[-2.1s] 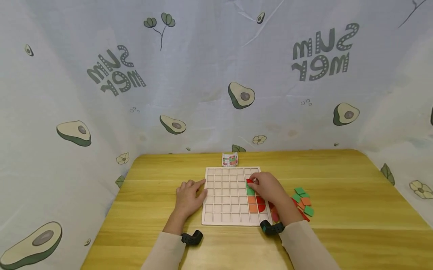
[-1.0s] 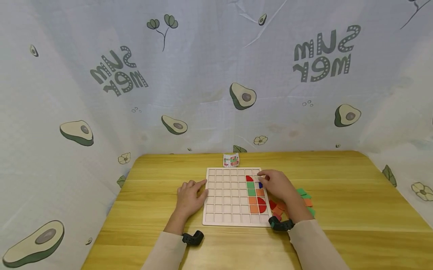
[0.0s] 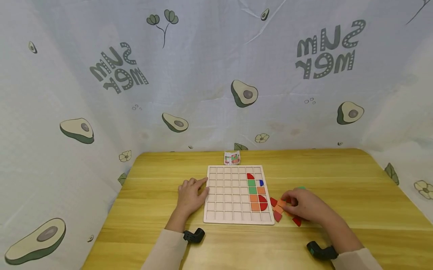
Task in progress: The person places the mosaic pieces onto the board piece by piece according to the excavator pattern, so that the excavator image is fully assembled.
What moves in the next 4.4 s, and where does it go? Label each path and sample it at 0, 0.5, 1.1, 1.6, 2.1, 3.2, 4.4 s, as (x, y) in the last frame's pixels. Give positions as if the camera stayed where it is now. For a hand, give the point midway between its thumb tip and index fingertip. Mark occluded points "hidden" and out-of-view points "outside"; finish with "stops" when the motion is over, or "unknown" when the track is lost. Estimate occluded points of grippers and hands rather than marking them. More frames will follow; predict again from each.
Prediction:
orange square piece: (282, 203) (282, 201) (262, 187) (245, 177) stops
red quarter-circle piece: (273, 202) (273, 202) (273, 202) (273, 202) (273, 202) (274, 201) (255, 188)
right hand: (290, 207) (293, 205) (271, 190) (255, 180) (252, 178) (281, 204) (265, 191)

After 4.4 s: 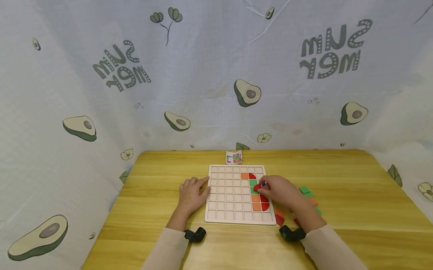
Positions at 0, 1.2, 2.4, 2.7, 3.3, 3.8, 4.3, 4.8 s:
red quarter-circle piece: (257, 187) (245, 183) stops
green square piece: hidden hidden (293, 196) (291, 197) (289, 197) (270, 192) (247, 189) (245, 189)
right hand: (267, 191) (254, 185) (304, 198) (302, 202) (299, 201) (279, 197) (256, 194) (253, 192)

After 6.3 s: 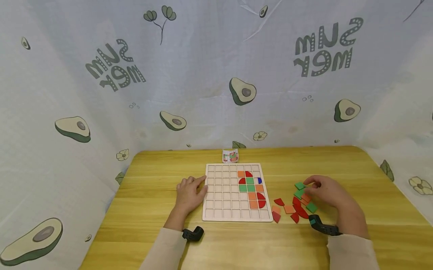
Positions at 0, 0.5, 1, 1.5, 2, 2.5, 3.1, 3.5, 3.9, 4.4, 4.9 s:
orange square piece: (306, 198) (303, 193) (291, 187) (249, 194) (244, 196) stops
orange square piece: hidden (306, 202) (306, 202) (306, 202) (306, 202) (306, 201) (305, 201) (304, 199) (299, 197) (263, 202) (246, 207)
right hand: (313, 189) (313, 196) (299, 191) (257, 197) (254, 199) (270, 194) (313, 200) (313, 201) (308, 200) (271, 206) (255, 210)

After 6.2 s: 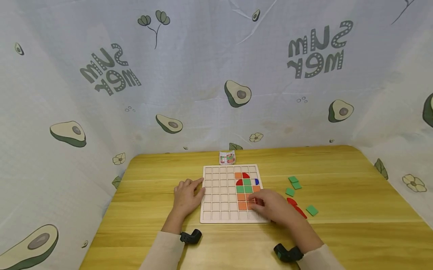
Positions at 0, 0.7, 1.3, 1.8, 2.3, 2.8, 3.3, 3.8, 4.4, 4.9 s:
red quarter-circle piece: (292, 202) (289, 201) (282, 196) (257, 187) (233, 177) stops
green square piece: (290, 192) (290, 192) (290, 192) (290, 192) (290, 192) (290, 192) (290, 192) (290, 191) (290, 190) (272, 186)
right hand: (258, 205) (301, 206) (293, 200) (267, 190) (243, 179) (240, 177) (251, 176) (287, 185) (300, 194) (282, 190)

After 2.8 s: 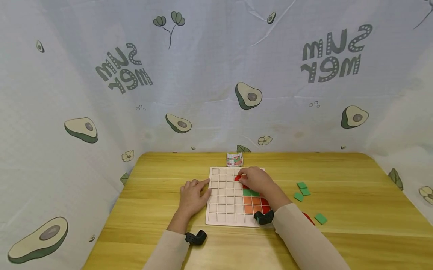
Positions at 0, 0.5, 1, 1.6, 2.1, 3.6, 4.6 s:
green square piece: (298, 197) (298, 197) (299, 196) (299, 196) (280, 191) (238, 185) (238, 185)
right hand: (247, 180) (258, 179) (295, 191) (309, 201) (290, 196) (254, 184) (312, 188)

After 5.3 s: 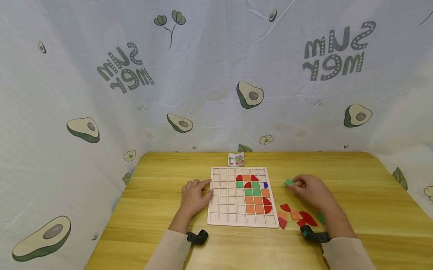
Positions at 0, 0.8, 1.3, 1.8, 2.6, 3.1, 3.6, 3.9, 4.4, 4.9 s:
green square piece: (289, 182) (241, 193) stops
red quarter-circle piece: (286, 208) hidden hidden hidden (285, 207) (283, 204) (283, 204) (283, 204) (284, 205) (263, 201)
right hand: (299, 188) (252, 197) (250, 195) (271, 193) (293, 211) (292, 209) (294, 211) (290, 208) (292, 209) (271, 207)

